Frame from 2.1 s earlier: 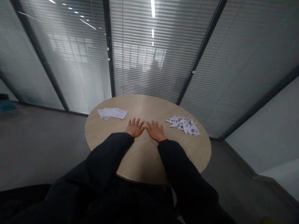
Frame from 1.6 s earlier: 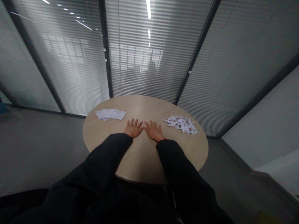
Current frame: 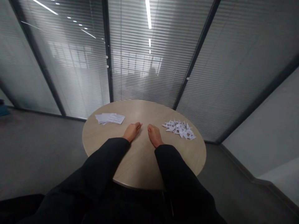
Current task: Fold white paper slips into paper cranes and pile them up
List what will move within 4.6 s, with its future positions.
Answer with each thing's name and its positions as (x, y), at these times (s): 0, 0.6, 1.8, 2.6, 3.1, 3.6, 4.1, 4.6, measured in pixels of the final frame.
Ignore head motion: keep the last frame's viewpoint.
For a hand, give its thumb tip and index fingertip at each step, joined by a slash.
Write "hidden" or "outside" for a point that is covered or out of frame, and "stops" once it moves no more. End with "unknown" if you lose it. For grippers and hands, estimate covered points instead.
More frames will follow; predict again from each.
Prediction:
left hand: (141, 125)/(139, 130) (144, 127)/(143, 131) (145, 129)/(143, 130) (142, 125)/(141, 126) (140, 119)/(139, 112) (150, 129)/(149, 118) (150, 127)/(151, 124) (146, 123)/(146, 130)
right hand: (150, 128)/(147, 130) (145, 127)/(144, 130) (145, 130)/(144, 130) (142, 128)/(140, 123) (137, 130)/(140, 116) (139, 129)/(133, 120) (140, 129)/(137, 120) (140, 131)/(138, 127)

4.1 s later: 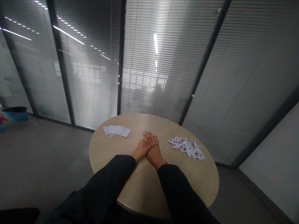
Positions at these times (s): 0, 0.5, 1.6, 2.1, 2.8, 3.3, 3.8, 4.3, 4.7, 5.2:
left hand: (156, 143)/(156, 140) (152, 138)/(151, 146) (145, 143)/(145, 136) unknown
right hand: (145, 144)/(142, 135) (146, 146)/(144, 142) (150, 145)/(153, 138) (150, 147)/(152, 142) unknown

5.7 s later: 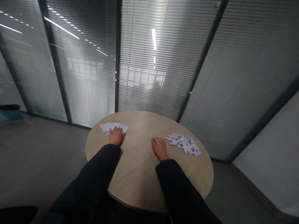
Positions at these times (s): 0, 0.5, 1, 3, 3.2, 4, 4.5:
white square paper slip: (119, 128) (119, 128) (120, 128) (148, 131) stops
left hand: (124, 133)/(123, 129) (124, 135)/(122, 132) (124, 133)/(122, 132) (137, 128)/(138, 132) (136, 127)/(136, 131) (137, 129)/(137, 131) (138, 129)/(136, 130)
right hand: (153, 140)/(152, 140) (153, 140)/(152, 140) (153, 140)/(151, 140) (154, 133)/(153, 135) (154, 133)/(154, 133) stops

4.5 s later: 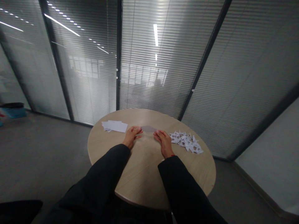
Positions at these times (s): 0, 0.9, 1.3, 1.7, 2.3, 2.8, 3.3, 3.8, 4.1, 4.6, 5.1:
white square paper slip: (149, 129) (149, 127) (149, 127) (148, 129) (147, 129) (147, 133) (147, 134) stops
left hand: (141, 128)/(139, 128) (141, 127)/(139, 129) (142, 127)/(139, 129) (145, 130)/(139, 130) (145, 131)/(139, 126) (145, 132)/(140, 126) (147, 134)/(144, 130) (148, 135)/(146, 132) stops
right hand: (157, 131)/(157, 131) (157, 131)/(157, 132) (156, 131)/(157, 132) (154, 132)/(155, 133) (152, 134)/(155, 131) (148, 137)/(148, 137) (148, 136)/(149, 138) (150, 134)/(151, 136) stops

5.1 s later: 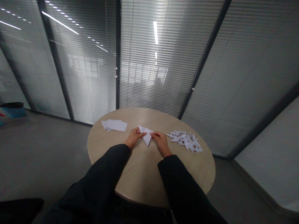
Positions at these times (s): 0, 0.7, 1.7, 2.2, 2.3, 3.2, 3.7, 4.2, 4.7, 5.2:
white square paper slip: (147, 134) (147, 136) (143, 136) (139, 140) (139, 140) (143, 132) (146, 131) (147, 130) (149, 128) (151, 127)
left hand: (148, 134)/(145, 131) (148, 134)/(146, 131) (139, 125)/(138, 129) (135, 125)/(135, 131) (136, 125)/(136, 130) (141, 127)/(140, 130) (145, 129)/(144, 135) (145, 129)/(145, 131) (147, 131)/(145, 136) (146, 131)/(145, 136)
right hand: (151, 133)/(150, 135) (152, 132)/(151, 134) (149, 134)/(149, 136) (144, 138)/(146, 143) (144, 139)/(147, 143) (148, 135)/(149, 140) (151, 133)/(152, 137) (151, 133)/(152, 137) (155, 131)/(154, 134) (156, 131)/(156, 133)

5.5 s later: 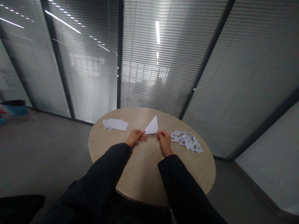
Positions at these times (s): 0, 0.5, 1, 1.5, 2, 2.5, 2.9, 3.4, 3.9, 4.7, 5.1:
white square paper slip: (152, 126) (153, 126) (152, 127) (151, 133) (152, 138) (152, 139) (152, 139) (146, 143) (146, 144) (154, 139) (155, 138)
right hand: (157, 130)/(157, 133) (158, 130)/(157, 133) (154, 131)/(154, 134) (149, 135)/(149, 133) (150, 134)/(151, 135) (158, 130)/(158, 132) (161, 129)/(160, 129) (152, 133)/(152, 134) (153, 132)/(152, 133) (161, 129)/(161, 130) (163, 129)/(163, 130)

